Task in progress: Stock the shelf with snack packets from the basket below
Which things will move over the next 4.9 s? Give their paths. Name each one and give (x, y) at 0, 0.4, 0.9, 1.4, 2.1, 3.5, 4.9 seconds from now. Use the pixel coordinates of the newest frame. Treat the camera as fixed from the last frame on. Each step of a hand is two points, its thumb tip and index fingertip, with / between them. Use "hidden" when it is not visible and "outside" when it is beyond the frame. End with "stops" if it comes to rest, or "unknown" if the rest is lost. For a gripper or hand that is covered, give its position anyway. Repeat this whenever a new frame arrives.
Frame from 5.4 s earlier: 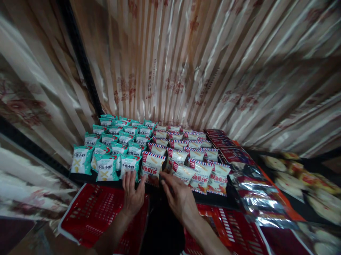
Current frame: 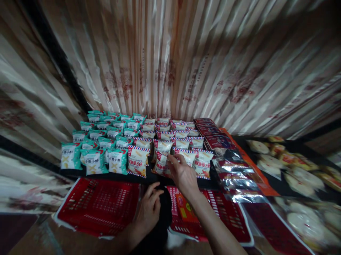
left hand: (155, 197)/(164, 190) (156, 190)/(164, 180) (163, 192)/(168, 180) (160, 192)/(167, 178) (160, 191)/(167, 179) (142, 184)/(146, 176) unknown
right hand: (170, 162)/(168, 155) (165, 161)/(162, 157) (164, 142)/(163, 140) (163, 135)/(163, 137) (164, 131)/(163, 132) (186, 146)/(182, 143) (184, 183)/(186, 173)

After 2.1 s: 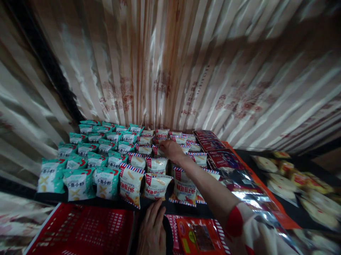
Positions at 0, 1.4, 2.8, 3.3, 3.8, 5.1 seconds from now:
left hand: (157, 225)/(165, 208) (135, 215)/(141, 204) unknown
right hand: (162, 146)/(161, 147) (189, 170)/(184, 166) (186, 212)/(188, 200) unknown

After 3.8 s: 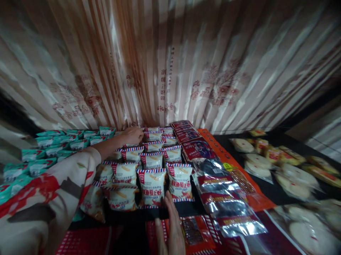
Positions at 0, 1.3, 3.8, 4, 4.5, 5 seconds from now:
right hand: (159, 219)/(166, 198) (155, 209)/(166, 189) (156, 205)/(163, 187) (158, 204)/(165, 185) (159, 204)/(164, 183) (160, 203)/(166, 182)

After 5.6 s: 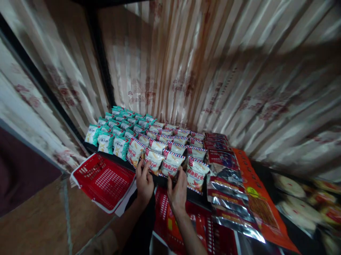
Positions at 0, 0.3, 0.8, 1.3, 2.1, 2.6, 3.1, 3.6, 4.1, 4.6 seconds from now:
left hand: (147, 173)/(150, 161) (131, 173)/(131, 162) (131, 173)/(134, 163) (132, 173)/(136, 166) (194, 201)/(204, 193) (212, 211)/(219, 198) (206, 200)/(211, 189) (211, 210)/(219, 195) (236, 169)/(231, 160) (236, 168)/(226, 158)
right hand: (172, 177)/(182, 167) (161, 181)/(160, 170) (153, 178)/(152, 166) (154, 181)/(153, 168) (224, 184)/(218, 172) (220, 170)/(213, 165) (204, 162)/(200, 157) (268, 185)/(260, 177) (252, 186)/(255, 179) (247, 170)/(241, 165)

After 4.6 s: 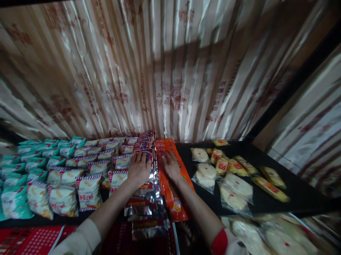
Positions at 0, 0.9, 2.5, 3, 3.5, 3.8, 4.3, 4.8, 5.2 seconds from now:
left hand: (149, 161)/(145, 154) (152, 162)/(148, 154) (150, 162)/(146, 154) (149, 160)/(144, 152) (146, 174)/(142, 164) (144, 202)/(141, 187) (102, 198)/(101, 189) (114, 190)/(109, 181) (111, 187)/(109, 178)

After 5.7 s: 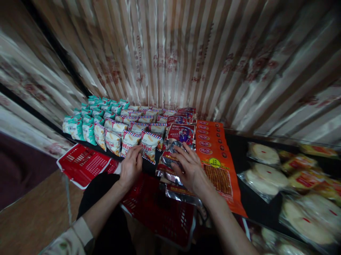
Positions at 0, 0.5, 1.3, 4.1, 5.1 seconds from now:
left hand: (139, 154)/(142, 147) (151, 165)/(155, 163) (175, 153)/(171, 157) (171, 151)/(168, 145) (172, 153)/(169, 145)
right hand: (174, 163)/(170, 156) (176, 163)/(171, 156) (198, 156)/(200, 145) unknown

